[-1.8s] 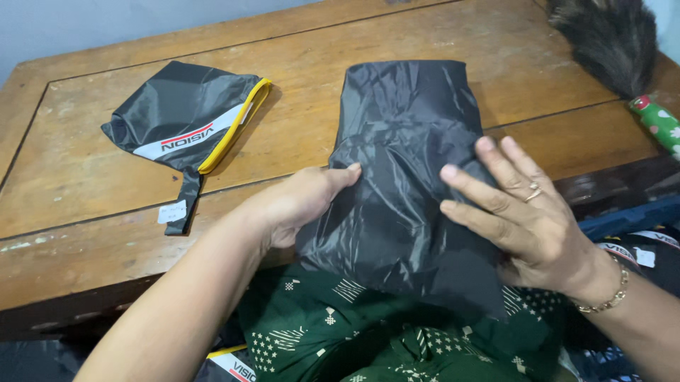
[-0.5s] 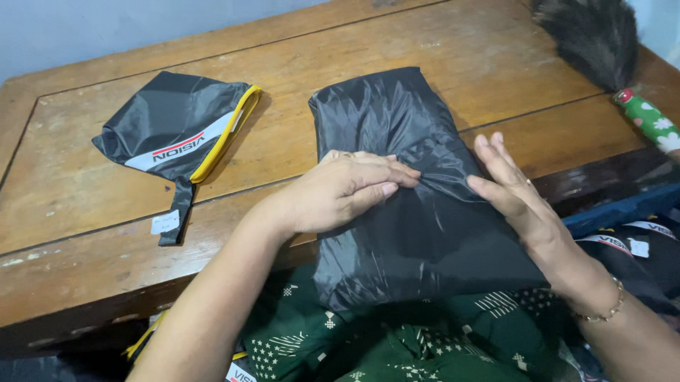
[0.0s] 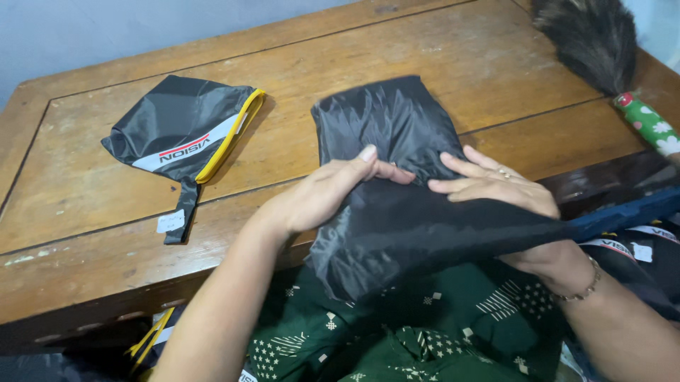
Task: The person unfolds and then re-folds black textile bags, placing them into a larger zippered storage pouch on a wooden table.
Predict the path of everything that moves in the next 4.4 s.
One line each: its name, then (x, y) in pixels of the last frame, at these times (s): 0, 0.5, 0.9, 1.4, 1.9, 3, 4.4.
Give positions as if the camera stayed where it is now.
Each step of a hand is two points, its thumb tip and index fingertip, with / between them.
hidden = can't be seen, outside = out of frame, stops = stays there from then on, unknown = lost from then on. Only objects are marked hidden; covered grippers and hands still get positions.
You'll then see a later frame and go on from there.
folded black nylon fabric: (409, 196) (416, 196) (408, 162) (400, 161) (400, 158) (418, 149) (404, 156)
left hand: (374, 158)/(411, 187) (423, 324)/(345, 215) (353, 204)/(358, 216) (295, 158)/(316, 125) (314, 138)/(308, 136) (425, 133)/(398, 100) (402, 130)/(350, 131)
right hand: (474, 234)/(450, 213) (501, 217)/(486, 202) (470, 147)/(455, 154) (452, 127)/(464, 166) (448, 133)/(429, 143) (436, 111)/(472, 49) (420, 137)/(405, 89)

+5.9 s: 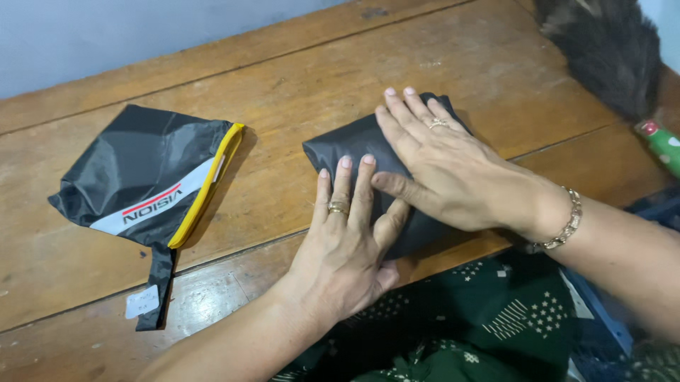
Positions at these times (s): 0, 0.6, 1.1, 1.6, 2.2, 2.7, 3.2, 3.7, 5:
folded black nylon fabric: (388, 170) (404, 197) (406, 182) (401, 176) (426, 163) (402, 182) (392, 181) (392, 204) (376, 218)
black VISION pouch with yellow zipper: (149, 176) (149, 176) (149, 176) (149, 176) (149, 176) (149, 176) (134, 165) (206, 141) (246, 146)
left hand: (408, 272)/(412, 199) (395, 185)/(386, 175) (447, 213)/(399, 121) (398, 208)/(356, 194) (406, 190)/(348, 162) (369, 194)/(327, 172) (237, 189)/(194, 166) (247, 144)/(241, 156) (265, 243)/(246, 243)
right hand: (375, 187)/(376, 114) (387, 184)/(381, 119) (415, 166)/(412, 110) (428, 165)/(426, 108) (451, 149)/(468, 56) (410, 181)/(381, 150) (403, 182)/(383, 153) (406, 211)/(370, 166) (379, 204)/(329, 137)

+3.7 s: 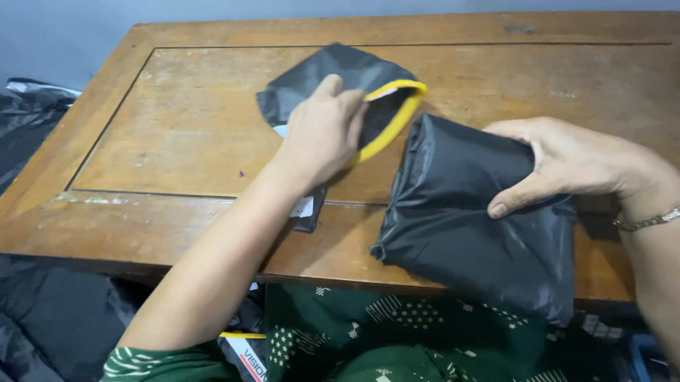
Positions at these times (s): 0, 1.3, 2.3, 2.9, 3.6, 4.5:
folded black nylon fabric: (478, 212) (460, 218) (456, 216) (480, 197) (484, 182) (470, 201)
black VISION pouch with yellow zipper: (338, 98) (375, 110) (355, 127) (314, 161) (306, 168) (300, 191)
left hand: (365, 112)/(354, 122) (347, 203)/(333, 197) (348, 210)/(347, 214) (367, 208)/(357, 215) (359, 249)/(349, 228) (347, 255)/(337, 261)
right hand: (492, 221)/(468, 170) (470, 205)/(441, 130) (467, 194)/(441, 135) (409, 277)/(407, 211) (438, 261)/(414, 203) (418, 245)/(386, 236)

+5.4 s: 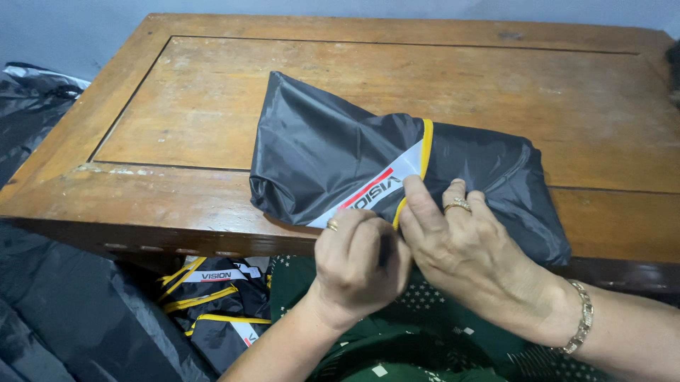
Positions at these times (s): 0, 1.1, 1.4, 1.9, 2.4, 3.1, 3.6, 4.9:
folded black nylon fabric: (489, 180) (480, 217) (501, 206) (522, 216) (555, 230) (526, 234) (500, 216) (502, 193)
black VISION pouch with yellow zipper: (335, 157) (404, 70) (499, 38) (519, 41) (522, 37) (468, 53) (515, 41) (546, 45)
left hand: (386, 232)/(386, 243) (414, 258)/(389, 201) (442, 178)/(439, 163) (455, 164)/(445, 190) (519, 165)/(513, 138) (465, 177)/(464, 179) (436, 171)/(423, 131) (507, 166)/(446, 118)
right hand: (426, 222)/(425, 217) (547, 201)/(552, 143) (569, 176)/(576, 125) (577, 166)/(597, 116) (562, 172)/(585, 129) (551, 171)/(593, 121) (551, 164)/(605, 121) (586, 135)/(619, 113)

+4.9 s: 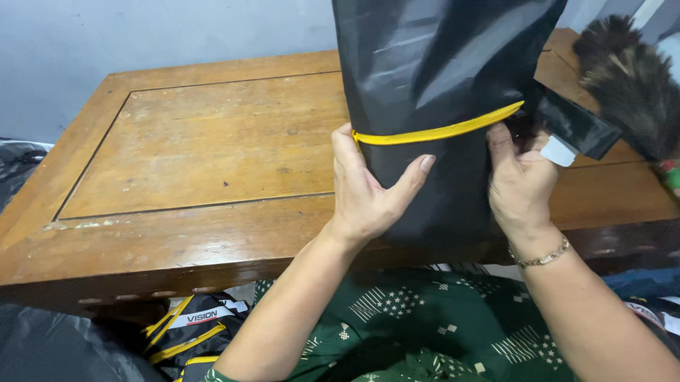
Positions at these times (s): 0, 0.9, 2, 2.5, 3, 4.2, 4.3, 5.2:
folded black nylon fabric: (436, 191) (437, 201) (432, 218) (437, 225) (435, 225) (444, 246) (442, 250) (401, 174)
black VISION pouch with yellow zipper: (441, 62) (439, 72) (466, 87) (461, 91) (454, 94) (512, 118) (525, 125) (387, 62)
left hand: (426, 167)/(370, 133) (430, 169)/(403, 138) (425, 187)/(384, 135) (428, 198)/(395, 146) (429, 203)/(397, 139) (450, 250)/(396, 177) (455, 261)/(394, 153) (372, 87)/(353, 77)
right hand: (498, 130)/(521, 108) (508, 133)/(524, 134) (557, 178)/(544, 189) (530, 167)/(534, 160) (519, 159)/(532, 162) (504, 220)/(526, 148) (497, 225)/(516, 155) (437, 159)/(443, 55)

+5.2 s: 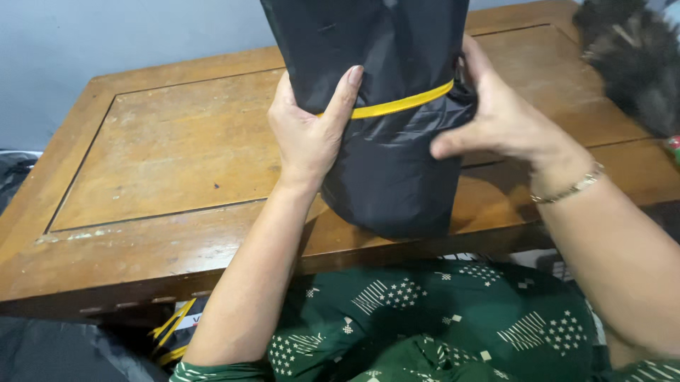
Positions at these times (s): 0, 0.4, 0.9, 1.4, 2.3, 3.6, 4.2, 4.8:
folded black nylon fabric: (393, 170) (393, 163) (388, 175) (393, 183) (417, 182) (409, 179) (409, 173) (397, 174)
black VISION pouch with yellow zipper: (372, 51) (358, 50) (357, 48) (365, 53) (378, 55) (393, 64) (392, 63) (373, 65)
left hand: (357, 80)/(337, 69) (359, 93)/(334, 78) (365, 133)/(339, 85) (377, 153)/(345, 96) (399, 169)/(374, 98) (403, 154)/(340, 89) (396, 162)/(353, 94) (387, 143)/(348, 99)
right hand: (431, 153)/(433, 39) (427, 148)/(459, 109) (430, 142)/(448, 108) (448, 129)/(442, 121) (453, 108)/(482, 80) (481, 131)/(470, 67) (433, 153)/(438, 102) (461, 148)/(448, 112)

